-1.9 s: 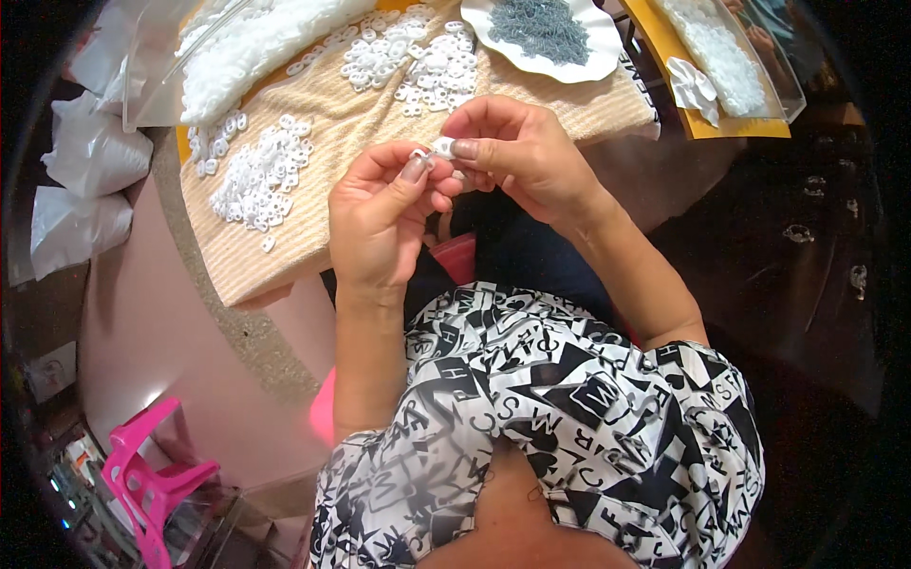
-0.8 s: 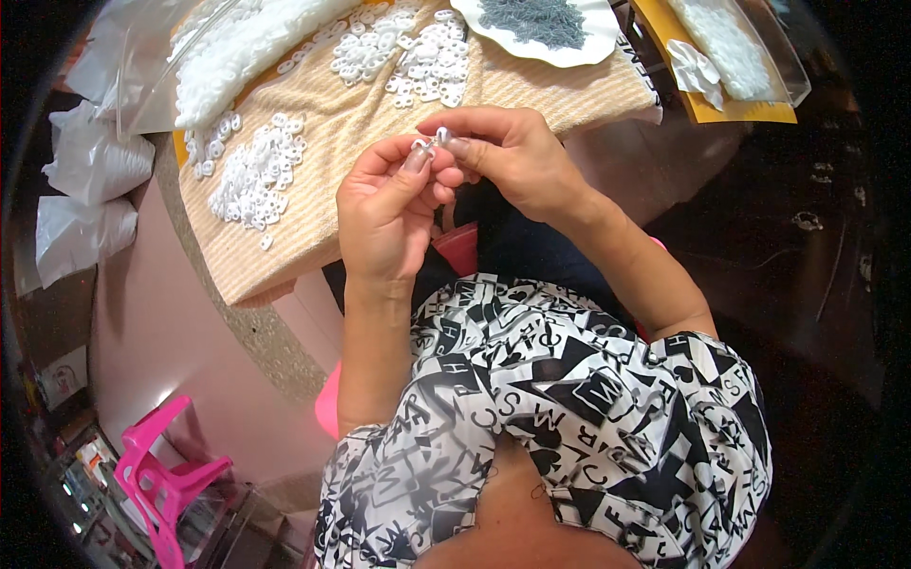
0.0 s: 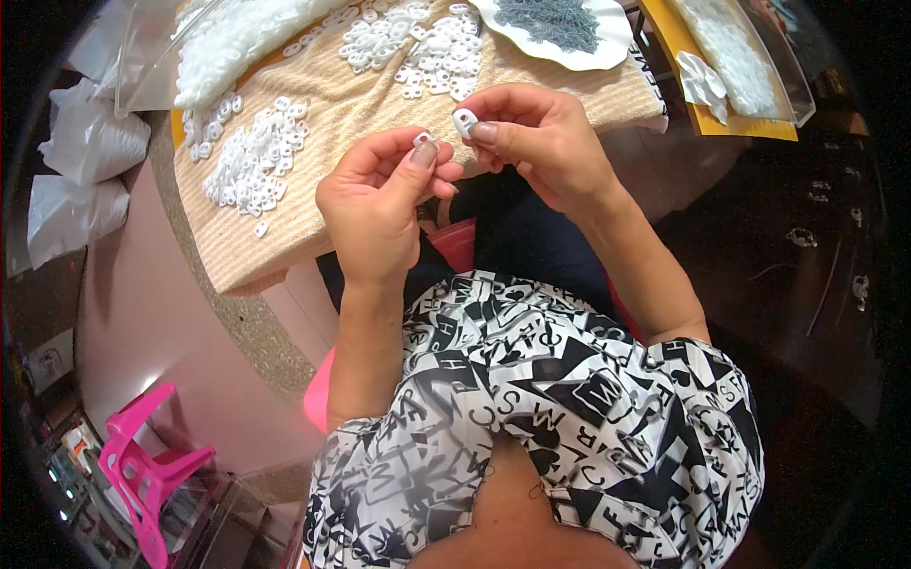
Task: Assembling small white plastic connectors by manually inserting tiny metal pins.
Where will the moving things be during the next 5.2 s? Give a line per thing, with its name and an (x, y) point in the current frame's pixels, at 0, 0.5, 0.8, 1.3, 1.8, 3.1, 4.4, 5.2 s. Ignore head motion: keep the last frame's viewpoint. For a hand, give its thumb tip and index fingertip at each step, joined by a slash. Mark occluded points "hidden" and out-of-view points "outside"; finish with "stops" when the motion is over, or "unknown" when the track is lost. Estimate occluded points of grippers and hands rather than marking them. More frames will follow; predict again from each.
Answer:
white plastic connector insert: (424, 139) (429, 142) (434, 145) (441, 147) (450, 160) (455, 166) outside hidden
white plastic connector shell: (464, 122) (460, 128) (459, 132) (455, 137) (458, 143) (458, 155) outside hidden
left hand: (424, 144)/(423, 132) (431, 147)/(430, 134) (437, 149)/(435, 137) (439, 153)/(437, 140) (457, 169)/(442, 132) (460, 178)/(454, 139) (437, 157)/(431, 136) (440, 153)/(434, 134)
right hand: (481, 129)/(462, 113) (473, 138)/(459, 119) (473, 141)/(455, 121) (472, 144)/(453, 126) (470, 146)/(458, 133) (478, 155)/(469, 152) outside outside

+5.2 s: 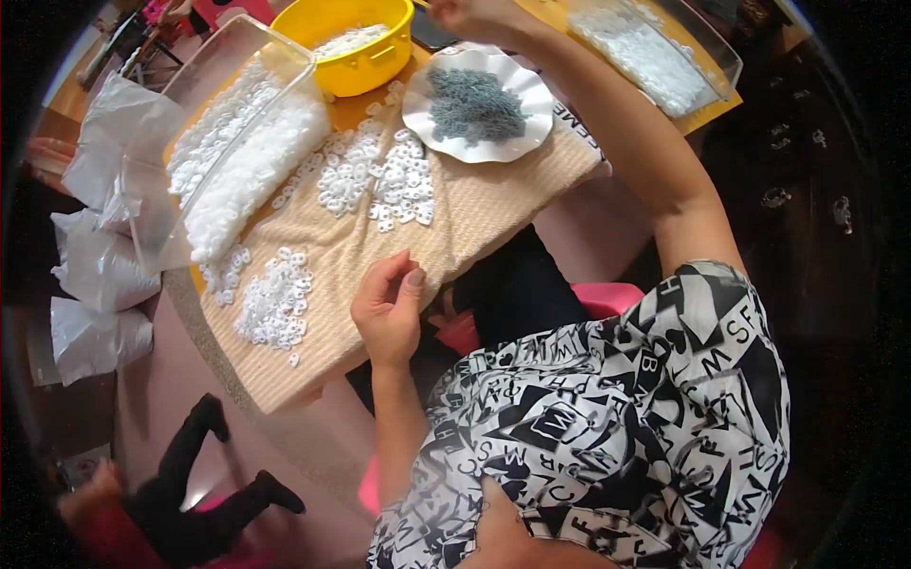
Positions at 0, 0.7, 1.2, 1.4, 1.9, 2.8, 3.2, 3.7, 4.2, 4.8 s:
white plastic connector insert: hidden hidden hidden hidden (334, 212) (427, 291) (421, 285) (424, 286) stops
left hand: (418, 272)/(409, 257) (382, 265)/(375, 252) (309, 214)/(309, 203) (338, 214)/(331, 205) (329, 218)/(329, 212) (419, 303)/(415, 282) (418, 291)/(414, 284) (422, 291)/(419, 276) (431, 293)/(429, 280) (432, 292)/(431, 285)
right hand: (451, 17)/(445, 24) (529, 96)/(523, 91) (521, 96)/(507, 87) (524, 95)/(511, 88) (513, 85)/(508, 82) (445, 275)/(438, 274) (448, 268)/(444, 268) (446, 269)/(443, 274) (446, 271)/(442, 279) (442, 281)/(445, 282)

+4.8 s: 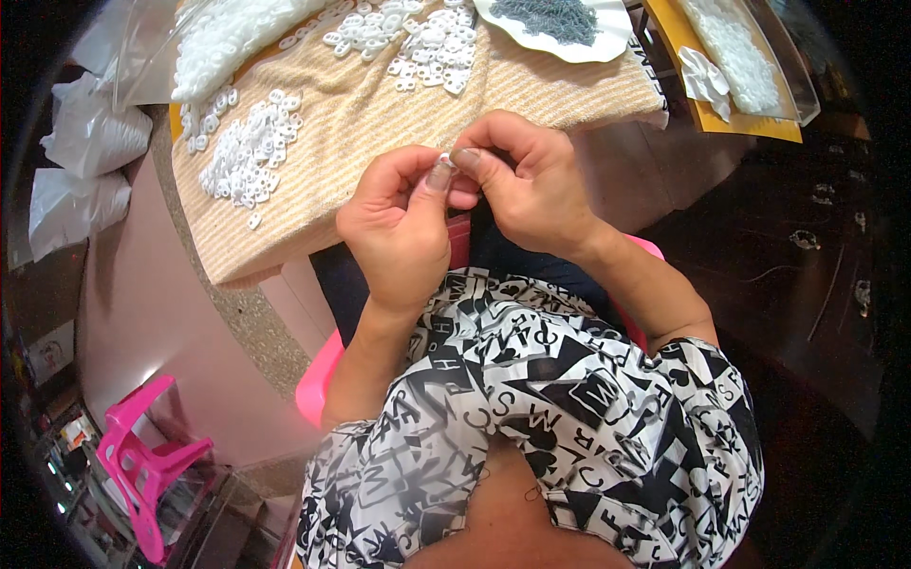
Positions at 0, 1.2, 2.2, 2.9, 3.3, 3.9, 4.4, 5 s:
white plastic connector insert: (444, 161) (442, 155) (423, 147) (371, 143) (376, 151) (428, 154) stops
tiny metal spring pin: (450, 156) (446, 146) (429, 142) hidden hidden (437, 142) stops
white plastic connector shell: hidden hidden hidden hidden (409, 47) (457, 130) (452, 133) (451, 139)
left hand: (446, 165)/(446, 155) (438, 154)/(436, 150) (419, 148)/(418, 143) (365, 145)/(360, 137) (373, 151)/(366, 144) (415, 151)/(416, 143) stops
right hand: (463, 154)/(466, 158) (459, 146)/(454, 147) (440, 156)/(429, 155) (404, 39)/(402, 33) (420, 50)/(423, 44) (461, 130)/(445, 127) (464, 135)/(442, 127) (460, 147)/(445, 133)

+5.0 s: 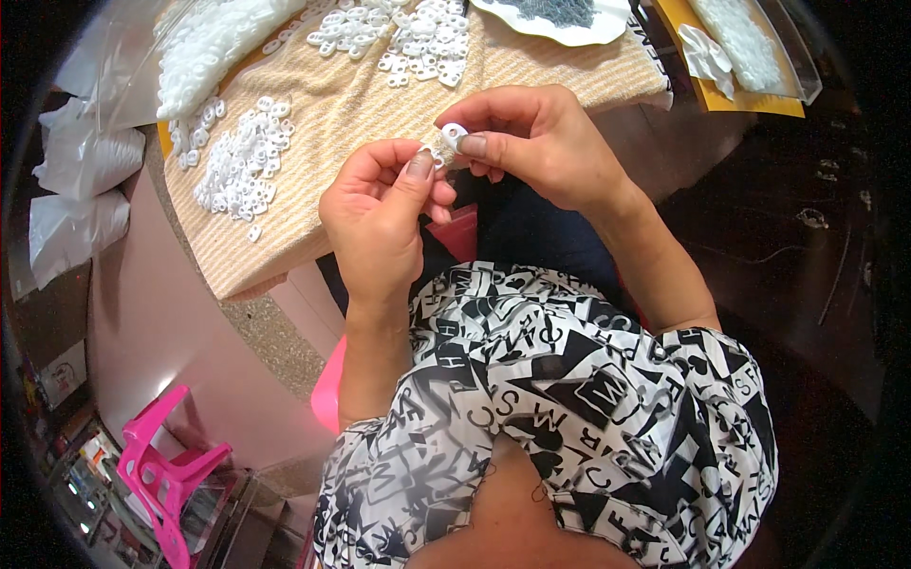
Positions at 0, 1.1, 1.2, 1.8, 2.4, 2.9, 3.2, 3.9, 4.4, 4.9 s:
white plastic connector insert: (431, 155) (437, 158) (437, 158) (444, 168) (452, 176) (446, 175) (433, 167) (441, 194) (440, 187) (437, 177)
white plastic connector shell: (454, 137) (446, 150) (446, 149) (449, 150) (457, 166) (450, 165) (437, 155) (441, 186) (442, 181) (440, 165)
left hand: (421, 157)/(420, 146) (431, 160)/(432, 153) (431, 160)/(431, 152) (437, 165)/(431, 136) (458, 186)/(447, 143) (453, 185)/(443, 146) (434, 180)/(423, 138) (435, 204)/(421, 165) (431, 191)/(417, 170) (421, 196)/(405, 142)
right hand: (464, 145)/(447, 131) (457, 154)/(443, 139) (456, 156)/(442, 142) (464, 151)/(454, 147) (461, 165)/(459, 163) (456, 161)/(453, 165) (453, 177)/(441, 149) (462, 208)/(451, 168) (472, 197)/(450, 173) (464, 192)/(445, 145)

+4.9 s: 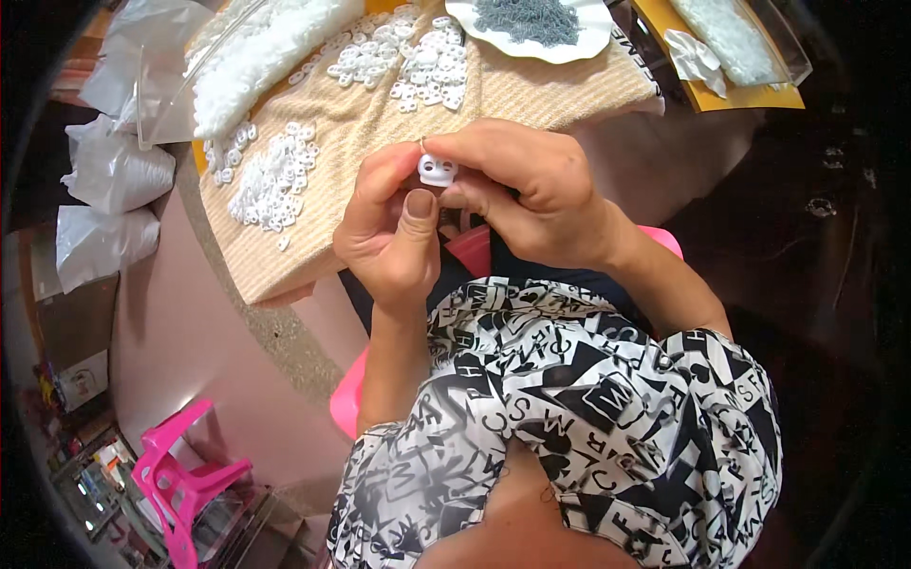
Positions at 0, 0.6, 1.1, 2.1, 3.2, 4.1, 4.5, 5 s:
white plastic connector insert: (436, 178) (430, 177) (440, 176) (443, 168) (446, 160) (444, 167) (466, 183) (458, 176)
white plastic connector shell: (437, 168) (432, 168) (443, 168) (447, 162) (450, 155) (447, 163) (468, 178) (461, 171)
left hand: (423, 196)/(408, 151) (440, 191)/(415, 150) (448, 189)/(430, 155) (446, 184)/(425, 156) (448, 182)/(426, 144) (440, 178)/(434, 157) (464, 191)/(452, 175) (459, 182)/(441, 166)
right hand: (459, 190)/(438, 149) (458, 182)/(434, 153) (457, 166)/(443, 159) (464, 172)/(436, 149) (465, 163)/(441, 141) (462, 170)/(445, 155) (478, 187)/(463, 171) (470, 179)/(456, 164)

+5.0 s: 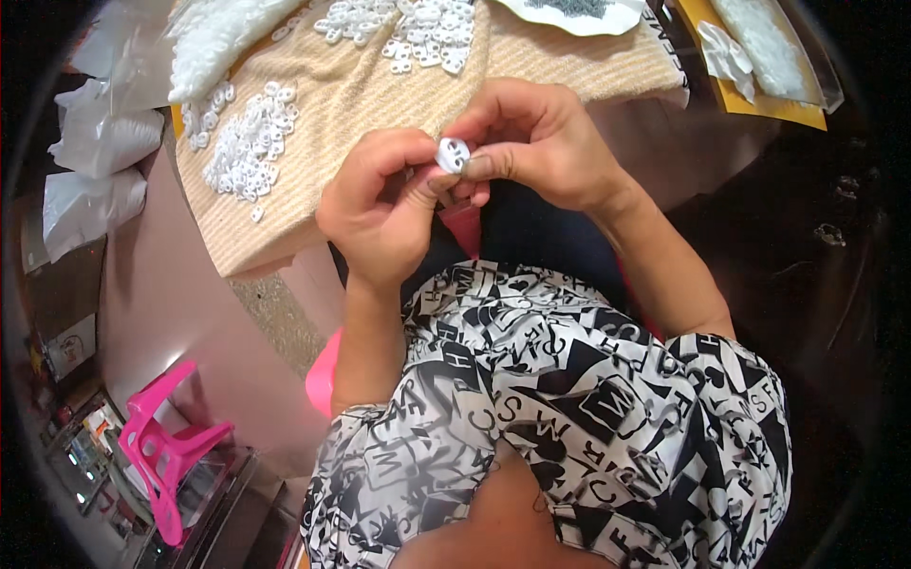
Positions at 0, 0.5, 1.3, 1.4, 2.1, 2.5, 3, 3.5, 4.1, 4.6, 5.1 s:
white plastic connector insert: (450, 159) (443, 150) (444, 144) (442, 143) (438, 149) (429, 149) (216, 131) (180, 129) hidden hidden hidden
white plastic connector shell: (454, 154) (448, 145) (446, 137) (445, 139) (439, 141) (428, 141) (213, 128) (180, 125) hidden hidden hidden
left hand: (450, 166)/(430, 146) (451, 171)/(432, 130) (454, 158)/(435, 129) (454, 157)/(434, 129) (455, 161)/(434, 127) (449, 159)/(427, 132) (237, 129)/(202, 122) (189, 129)/(186, 122) (246, 101)/(237, 87) (333, 43)/(337, 30) (395, 79)/(396, 77)
right hand: (464, 165)/(449, 144) (467, 152)/(443, 130) (469, 133)/(452, 124) (470, 132)/(452, 124) (468, 141)/(444, 127) (459, 144)/(439, 127) (476, 132)/(456, 120) (472, 123)/(450, 115) (621, 5)/outside (607, 8)/outside outside

